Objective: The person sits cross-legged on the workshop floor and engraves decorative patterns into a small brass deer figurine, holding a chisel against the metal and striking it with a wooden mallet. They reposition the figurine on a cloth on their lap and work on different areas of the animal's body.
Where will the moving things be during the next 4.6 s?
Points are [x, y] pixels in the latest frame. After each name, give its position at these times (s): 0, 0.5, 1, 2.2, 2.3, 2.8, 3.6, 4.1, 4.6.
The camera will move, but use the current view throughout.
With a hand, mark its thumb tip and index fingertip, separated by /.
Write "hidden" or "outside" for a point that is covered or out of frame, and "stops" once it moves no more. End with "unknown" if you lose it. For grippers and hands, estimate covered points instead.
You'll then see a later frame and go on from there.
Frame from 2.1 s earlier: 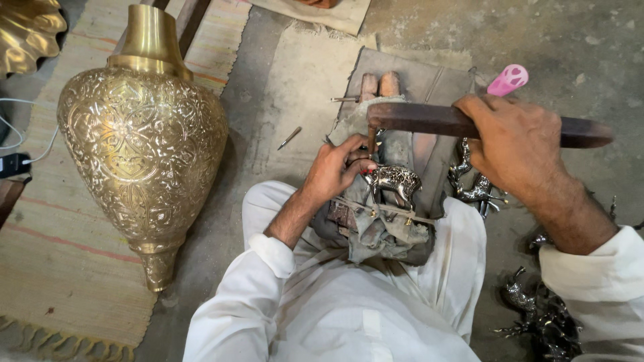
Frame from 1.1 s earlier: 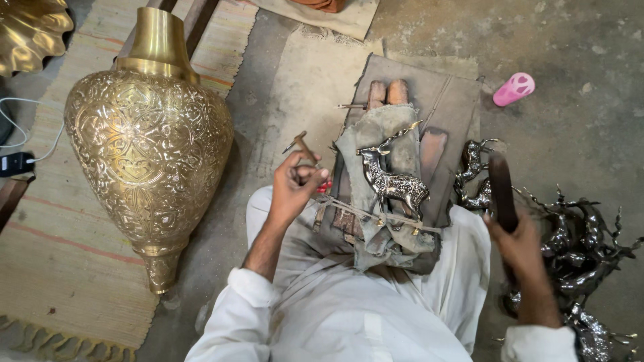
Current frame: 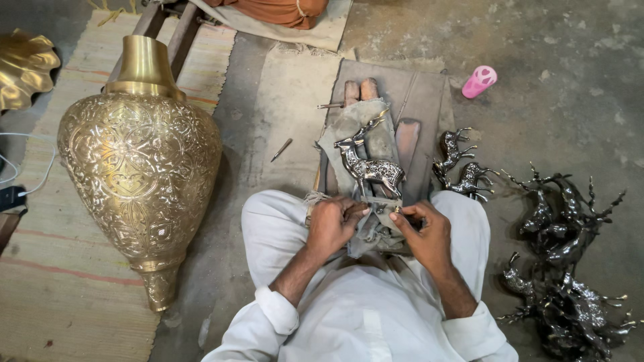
small engraving chisel: [347, 210] [334, 208] [348, 231] [335, 239] [334, 236] [316, 219] [287, 191] [332, 234] [345, 220]
shiny brass deer figurine: [374, 172] [374, 172] [374, 172] [374, 172] [374, 172] [374, 172] [374, 172] [375, 169] [385, 162]
grey cloth holding strap: [376, 202] [373, 209] [375, 221] [372, 229] [371, 229] [351, 225] [351, 227] [376, 227] [375, 225]
pinkish sharpening stone: [406, 144] [406, 144] [406, 144] [417, 138] stops
left hand: [367, 211]/[360, 208] [358, 207]/[347, 222] [360, 239]/[350, 228] [345, 237]/[340, 211] [336, 238]/[340, 212] [337, 188]/[337, 178] [291, 192]/[300, 175] [332, 238]/[335, 226] [338, 224]/[350, 197]
right hand: [391, 213]/[400, 210] [387, 214]/[396, 215] [395, 216]/[392, 225] [389, 134]/[432, 85] [394, 130]/[429, 86] [386, 198]/[396, 177] [375, 211]/[398, 180] [399, 179]/[390, 147] [388, 169]/[393, 162]

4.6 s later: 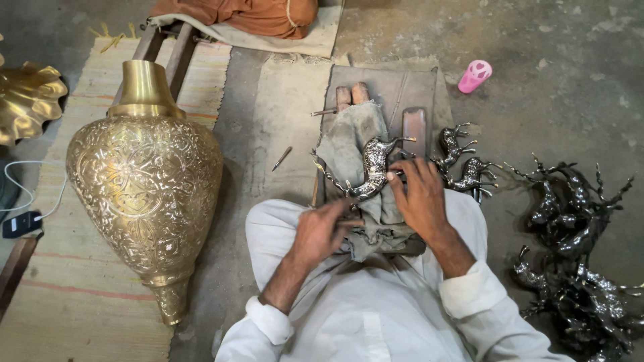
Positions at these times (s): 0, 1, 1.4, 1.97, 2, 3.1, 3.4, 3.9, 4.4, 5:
dark wooden mallet stick: hidden hidden hidden hidden hidden hidden hidden hidden [504, 253] [481, 150]
small engraving chisel: [347, 223] [302, 174] [305, 187] [306, 197] [306, 197] [334, 211] [317, 179] [334, 159] [361, 164] [361, 177]
shiny brass deer figurine: [375, 166] [368, 172] [365, 172] [355, 150] stops
grey cloth holding strap: [377, 227] [353, 199] [358, 207] [366, 211] [366, 210] [370, 202] [379, 204] stops
left hand: [341, 228]/[351, 200] [327, 164]/[319, 171] [321, 175]/[326, 187] [325, 199]/[324, 197] [326, 200]/[324, 197] [349, 214]/[333, 219] [316, 188]/[323, 176] [352, 169]/[344, 152] [366, 174]/[364, 162] [368, 176]/[373, 164]
right hand: [386, 170]/[391, 163] [369, 220]/[377, 207] [367, 220]/[379, 208] [373, 228]/[384, 217] [373, 228]/[384, 217] [384, 212]/[393, 198] [416, 206]/[423, 190] [463, 253]/[469, 244] [492, 233]/[486, 238] [475, 148]/[451, 135]

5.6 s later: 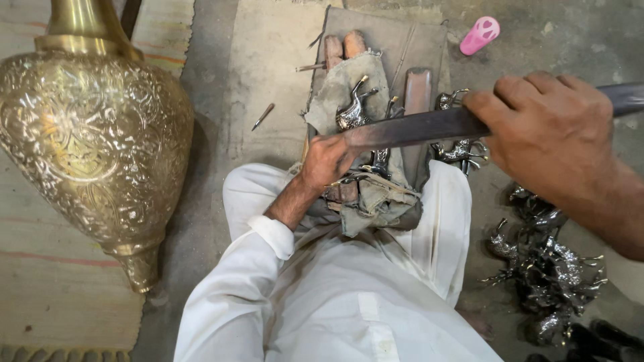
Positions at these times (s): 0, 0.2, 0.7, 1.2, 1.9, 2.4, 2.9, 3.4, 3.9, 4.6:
dark wooden mallet stick: [498, 118] [499, 112] [502, 101] [500, 117] [504, 109] [510, 113] [511, 111] [513, 108] [508, 101] [503, 119]
small engraving chisel: [352, 142] [352, 141] [355, 137] [360, 138] [367, 139] [376, 139] [380, 135] stops
left hand: [362, 144]/[366, 132] [365, 144]/[366, 132] [364, 142]/[360, 130] [361, 148]/[373, 128] [370, 146]/[372, 131] [373, 146]/[372, 137] [374, 149]/[380, 135] [378, 151]/[384, 136] [374, 153]/[383, 139] [377, 155]/[388, 129]
right hand: [488, 121]/[470, 104] [493, 113]/[478, 101] [499, 119]/[492, 83] [499, 114]/[481, 97] [506, 113]/[490, 100] [513, 123]/[506, 92] [521, 126]/[506, 95] [518, 121]/[506, 88] [512, 113]/[502, 80] [489, 138]/[493, 109]

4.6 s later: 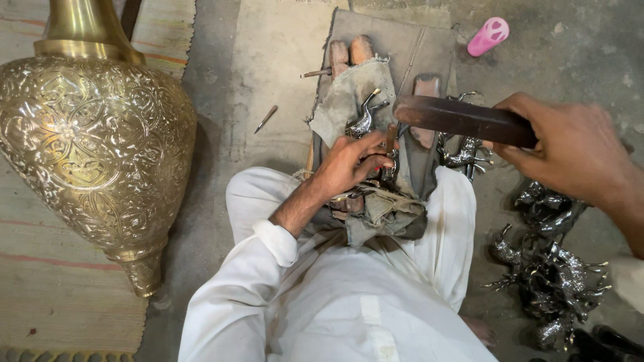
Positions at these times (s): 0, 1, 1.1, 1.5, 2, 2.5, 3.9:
dark wooden mallet stick: [513, 128] [522, 112] [519, 121] [525, 109] [532, 106] [495, 161] [521, 146]
small engraving chisel: [389, 145] [389, 148] [390, 151] [392, 151] [392, 151] [395, 144] [397, 159]
left hand: [382, 161]/[395, 135] [385, 165]/[390, 145] [384, 165]/[390, 147] [383, 168]/[393, 145] [386, 169]/[391, 151] [393, 168]/[392, 144] [394, 174]/[391, 156]
right hand: [498, 147]/[503, 117] [522, 134]/[519, 98] [522, 132]/[524, 101] [519, 138]/[516, 106] [513, 135]/[517, 105] [475, 182]/[488, 164] [502, 161]/[507, 137]

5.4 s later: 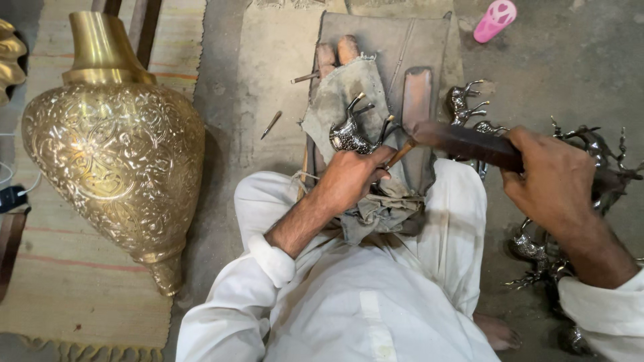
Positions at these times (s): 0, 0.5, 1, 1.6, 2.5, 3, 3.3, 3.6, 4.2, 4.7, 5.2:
dark wooden mallet stick: [515, 157] [515, 164] [514, 174] [524, 163] [503, 196] [506, 197] [521, 190] [508, 196] [506, 201] [480, 194] [505, 156]
small engraving chisel: [395, 159] [396, 160] [398, 162] [390, 159] [405, 169] [406, 169] [409, 168] [406, 169] [390, 160] [356, 139] [362, 156]
left hand: [389, 175]/[392, 153] [389, 176]/[395, 155] [386, 176]/[394, 155] [383, 177]/[388, 154] [386, 180]/[401, 163] [382, 180]/[400, 163] [382, 178]/[403, 161] [374, 177]/[403, 159] [381, 172]/[394, 154] [362, 154]/[359, 133] [353, 156]/[361, 143]
right hand: [503, 165]/[512, 140] [504, 171]/[512, 147] [506, 183]/[513, 157] [483, 172]/[501, 152] [486, 197]/[501, 180] [489, 202]/[503, 184] [492, 201]/[506, 186] [490, 198]/[510, 181] [491, 212]/[495, 186] [453, 204]/[467, 186] [480, 152]/[484, 135]

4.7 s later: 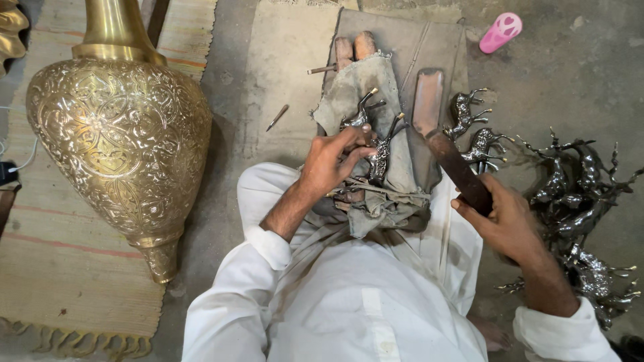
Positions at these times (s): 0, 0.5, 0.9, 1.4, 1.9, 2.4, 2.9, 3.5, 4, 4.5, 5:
dark wooden mallet stick: [481, 197] [512, 158] [493, 142] [505, 131] [507, 129] [511, 123] [520, 116] [541, 118] [522, 138] [514, 144] [529, 142]
small engraving chisel: [364, 136] [368, 153] [366, 150] [361, 155] [365, 151] [369, 147] [386, 143] [388, 143] [386, 147] [394, 141] [396, 144]
left hand: [369, 151]/[367, 130] [359, 153]/[368, 140] [365, 153]/[365, 140] [366, 155]/[363, 144] [368, 156]/[363, 148] [372, 155]/[375, 142] [383, 155]/[380, 143] [386, 158]/[382, 141] [384, 161]/[383, 148] [391, 158]/[389, 140] [390, 162]/[393, 141]
right hand: [454, 205]/[468, 189] [488, 153]/[493, 136] [486, 137]/[477, 115] [493, 128]/[473, 118] [501, 127]/[480, 112] [507, 129]/[487, 108] [517, 128]/[507, 112] [518, 124]/[526, 101] [520, 153]/[508, 126] [490, 154]/[503, 130] [510, 149]/[510, 127]

